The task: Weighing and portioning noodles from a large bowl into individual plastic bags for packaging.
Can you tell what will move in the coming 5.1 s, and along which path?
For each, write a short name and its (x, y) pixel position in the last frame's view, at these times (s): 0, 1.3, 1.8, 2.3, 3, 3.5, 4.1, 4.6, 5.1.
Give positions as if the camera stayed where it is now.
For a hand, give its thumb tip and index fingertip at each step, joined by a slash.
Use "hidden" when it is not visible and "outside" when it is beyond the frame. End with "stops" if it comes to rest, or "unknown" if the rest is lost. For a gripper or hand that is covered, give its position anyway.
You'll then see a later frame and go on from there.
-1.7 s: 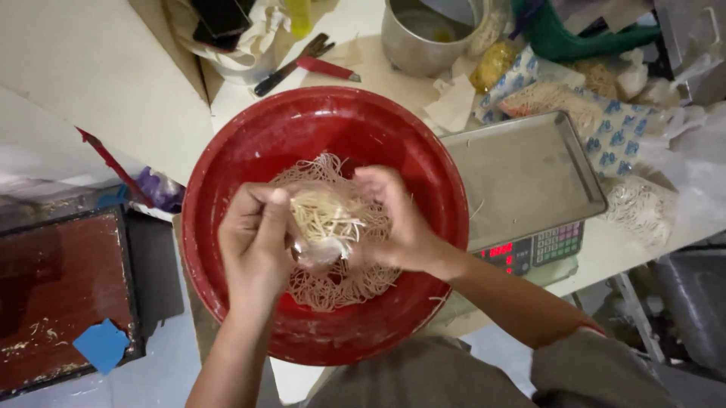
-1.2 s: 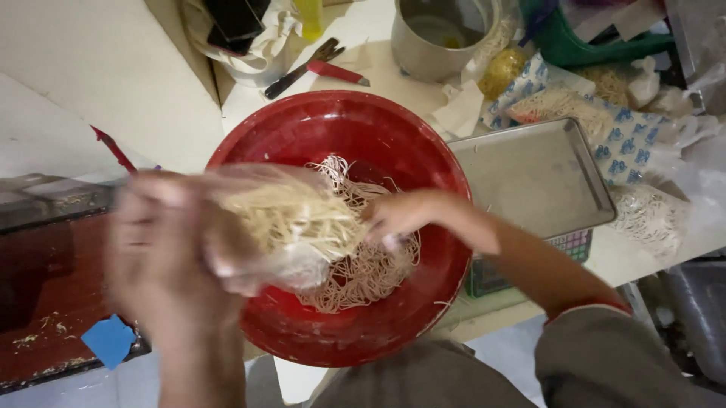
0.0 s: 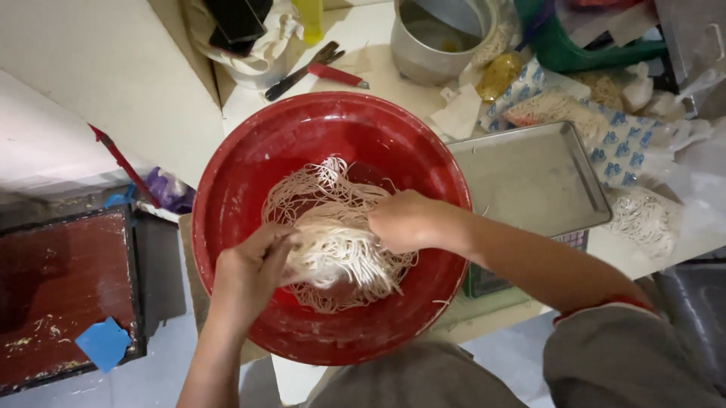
clear plastic bag of noodles: (335, 252) (334, 230) (379, 243) (591, 155) (514, 158) stops
small clump of noodles: hidden hidden hidden (492, 273) (492, 273) (461, 293) (434, 310) (492, 245) (526, 212)
left hand: (297, 243)/(298, 232) (298, 238)/(301, 235) (400, 190)/(412, 188) (671, 101)/(661, 119) (501, 309)/(498, 272) (446, 308)/(449, 265) (445, 300)/(438, 284) (501, 237)/(493, 227) (517, 213)/(532, 206)
right hand: (384, 231)/(391, 228) (304, 281)/(312, 280) (466, 206)/(446, 198) outside/(711, 105) (635, 213)/(632, 204) (610, 285)/(602, 278) (584, 270)/(582, 261) (523, 192)/(517, 185) (581, 179)/(572, 170)

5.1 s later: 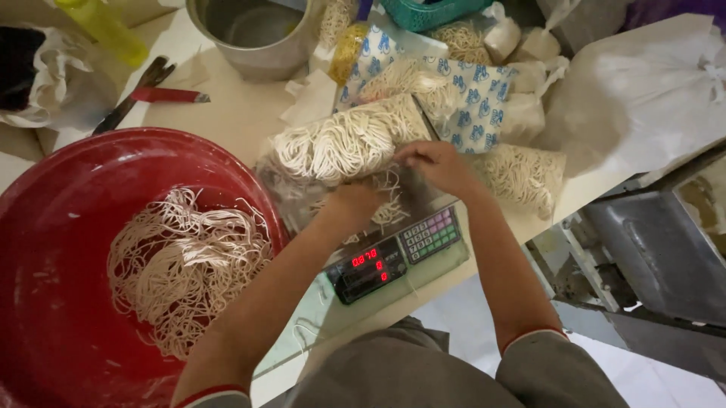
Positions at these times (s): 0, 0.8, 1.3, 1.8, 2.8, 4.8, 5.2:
small clump of noodles: (374, 210) (347, 215) stops
handful of long noodles: (206, 252) (206, 252) (217, 247) (180, 267) (94, 267) (170, 154) (431, 169)
left hand: (364, 213)/(382, 200) (190, 280)/(183, 263) (213, 272)/(219, 234) (177, 291)/(190, 265) (59, 299)/(69, 271) (163, 6)/outside (429, 181)/(418, 168)
right hand: (409, 166)/(395, 159) (422, 271)/(413, 261) (331, 332)/(326, 330) (227, 284)/(200, 259) (184, 279)/(166, 256) (249, 366)/(233, 353) (336, 337)/(320, 324)

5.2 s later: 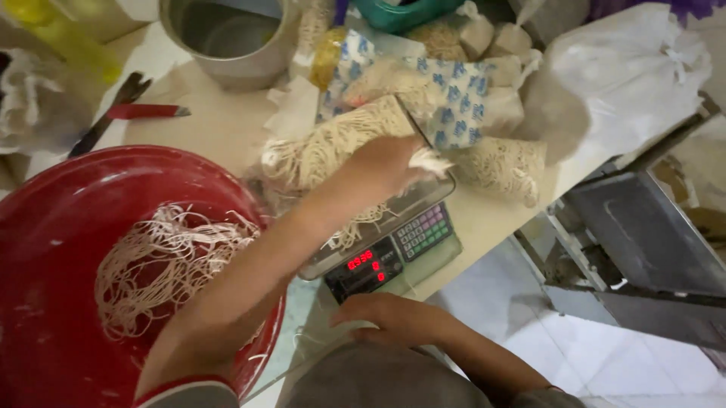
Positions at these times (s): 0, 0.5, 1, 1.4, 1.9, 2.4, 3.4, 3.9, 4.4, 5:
handful of long noodles: (427, 163) (387, 188) (377, 193) stops
few noodle strands: hidden hidden hidden hidden hidden (163, 234) (288, 164) (329, 188) hidden hidden
left hand: (427, 175)/(414, 164) (368, 154)/(368, 163) (321, 137)/(324, 140) (278, 161)/(275, 157) (191, 241)/(198, 236) (171, 240)/(170, 233) (263, 82)/(265, 70) (285, 196)/(303, 192) (261, 195)/(275, 182) (253, 179)/(274, 157)
right hand: (348, 337)/(330, 325) (432, 279)/(417, 261) (446, 256)/(429, 241) (443, 250)/(426, 235) (430, 248)/(416, 234) (429, 247)/(414, 233) (349, 219)/(327, 224) (403, 198)/(392, 173) (421, 209)/(410, 180) (389, 188)/(424, 162)

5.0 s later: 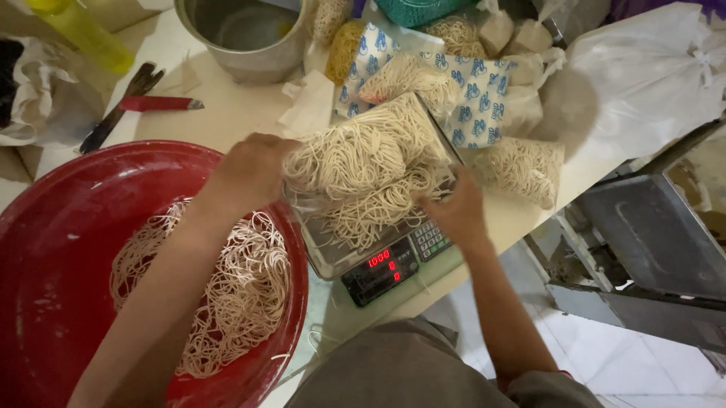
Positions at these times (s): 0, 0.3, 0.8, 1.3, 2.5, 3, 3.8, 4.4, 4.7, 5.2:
clear plastic bag of noodles: (357, 147) (357, 147) (356, 138) (415, 210) (352, 353) (348, 319) (354, 344) (350, 348) stops
small clump of noodles: (369, 215) (362, 211) (338, 203) (421, 151) (344, 335) (375, 338) hidden hidden hidden hidden
handful of long noodles: (399, 193) (392, 194) (352, 194) (418, 151) (342, 330) (374, 332) hidden hidden hidden hidden
small tuft of noodle scraps: hidden hidden hidden hidden (384, 225) (384, 225) (384, 225) (384, 225) (374, 239) (380, 232)
left hand: (276, 178)/(296, 156) (278, 209)/(308, 178) (323, 106)/(319, 104) (416, 138)/(401, 176) (306, 330)/(316, 328) (340, 351)/(343, 338) (319, 369)/(322, 365) (309, 386)/(315, 380) (301, 389)/(311, 376) (296, 386)/(307, 383)
right hand: (411, 189)/(447, 163) (350, 220)/(402, 173) (335, 231)/(345, 194) (408, 170)/(412, 153) (355, 357)/(337, 313) (341, 379)/(339, 369) (408, 320)/(381, 301) (393, 245)/(355, 206) (363, 263)/(350, 222) (367, 217)/(387, 233)

